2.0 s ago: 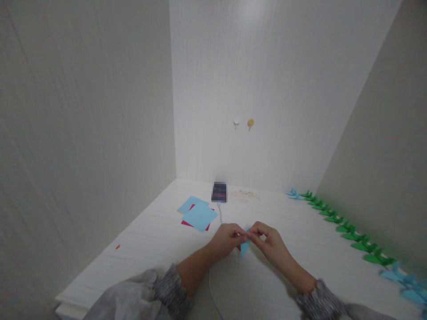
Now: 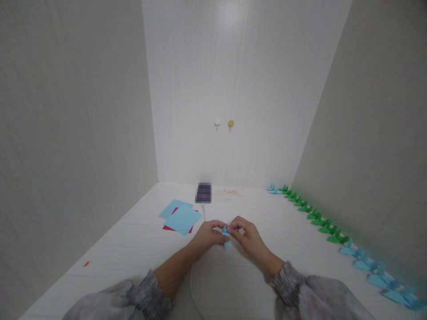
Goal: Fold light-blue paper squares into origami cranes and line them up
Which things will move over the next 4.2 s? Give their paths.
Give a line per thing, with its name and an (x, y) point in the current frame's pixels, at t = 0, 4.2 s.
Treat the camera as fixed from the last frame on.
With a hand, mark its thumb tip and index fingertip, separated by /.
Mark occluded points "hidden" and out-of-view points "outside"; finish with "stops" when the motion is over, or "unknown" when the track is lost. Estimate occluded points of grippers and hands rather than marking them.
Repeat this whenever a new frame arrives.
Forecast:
light-blue origami crane: (226, 235) (275, 191)
right hand: (229, 229)/(231, 233) (276, 193)/(278, 191)

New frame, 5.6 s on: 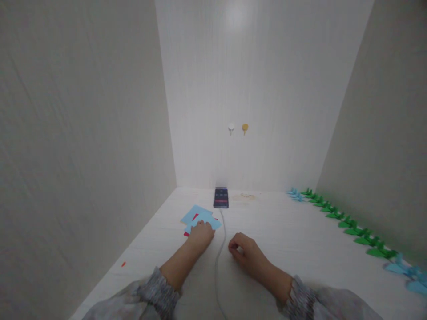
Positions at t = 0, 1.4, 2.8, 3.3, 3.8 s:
light-blue paper square: (206, 223) (227, 217) (248, 235) (248, 243) (251, 252)
left hand: (213, 230)/(208, 226) (216, 214)/(220, 221) (236, 230)/(236, 227) (241, 235)/(239, 227) (245, 249)/(241, 226)
right hand: (235, 249)/(231, 251) (239, 229)/(236, 224) (253, 235)/(246, 228) (252, 242)/(245, 236) (249, 238)/(246, 244)

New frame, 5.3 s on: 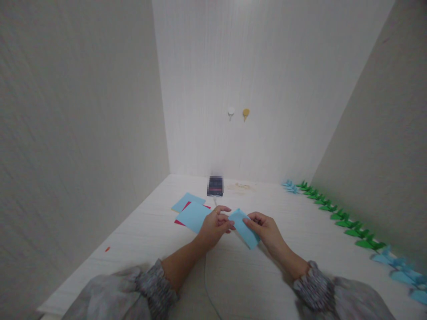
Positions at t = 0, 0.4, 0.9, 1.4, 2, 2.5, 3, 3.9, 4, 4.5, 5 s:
light-blue paper square: (244, 228) (244, 228) (245, 232) (249, 240) (251, 240) (251, 240) (248, 241) (238, 231) (237, 228) (234, 220) (237, 235)
left hand: (234, 222)/(230, 212) (233, 219)/(229, 210) (233, 219)/(228, 208) (238, 225)/(232, 214) (239, 230)/(233, 214) (239, 230)/(233, 213) (238, 225)/(232, 212) (232, 217)/(229, 219) (229, 215)/(227, 216) (225, 210)/(222, 212) (238, 224)/(235, 224)

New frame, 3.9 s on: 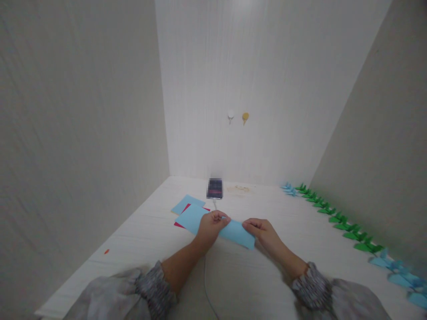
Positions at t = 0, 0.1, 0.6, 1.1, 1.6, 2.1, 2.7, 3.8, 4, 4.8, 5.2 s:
light-blue paper square: (237, 233) (235, 230) (233, 222) (236, 236) (237, 229) (237, 230) (233, 241) (234, 240) (236, 236) (235, 237) (238, 239)
left hand: (231, 219)/(228, 220) (228, 216)/(226, 218) (224, 212)/(221, 213) (236, 225)/(234, 226) (235, 219)/(230, 224) (235, 219)/(232, 223) (237, 226)/(231, 216) (236, 223)/(227, 213) (238, 220)/(229, 209) (236, 221)/(226, 213) (237, 222)/(228, 217)
right hand: (244, 225)/(242, 231) (246, 222)/(245, 228) (246, 220)/(244, 221) (244, 223)/(244, 225) (241, 224)/(241, 231) (241, 224)/(245, 237) (236, 233)/(243, 244) (236, 232)/(244, 242) (239, 228)/(246, 238) (238, 227)/(243, 239) (239, 226)/(240, 237)

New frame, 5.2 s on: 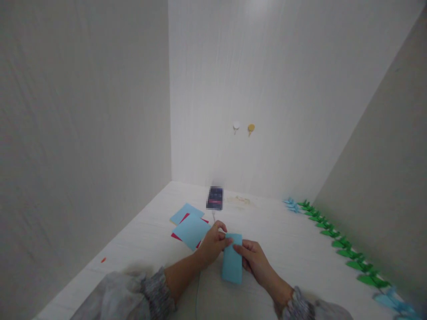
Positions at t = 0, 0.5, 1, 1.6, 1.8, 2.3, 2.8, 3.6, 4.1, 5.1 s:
light-blue paper square: (233, 258) (233, 256) (233, 257) (236, 248) (236, 247) (236, 244) (236, 246) (235, 238) (235, 247) (236, 249)
left hand: (233, 240)/(225, 233) (236, 243)/(230, 230) (230, 230)/(228, 235) (234, 240)/(230, 243) (234, 239)/(231, 242) (231, 239)/(230, 238) (230, 232)/(232, 235) (231, 237)/(225, 229) (232, 244)/(227, 234) (234, 244)/(233, 234)
right hand: (235, 244)/(235, 255) (235, 243)/(235, 253) (235, 243)/(236, 254) (241, 238)/(243, 249) (241, 238)/(243, 248) (238, 242)/(232, 237) (241, 243)/(235, 237) (240, 248)/(230, 243) (240, 241)/(238, 242) (240, 239)/(241, 244)

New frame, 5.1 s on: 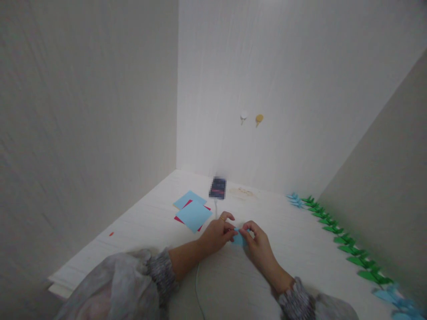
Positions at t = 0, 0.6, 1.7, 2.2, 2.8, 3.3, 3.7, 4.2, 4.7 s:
left hand: (236, 233)/(236, 224) (237, 230)/(238, 234) (237, 230)/(239, 229) (239, 233)/(238, 238) (237, 227)/(237, 231) (239, 233)/(238, 236) (236, 224)/(234, 228) stops

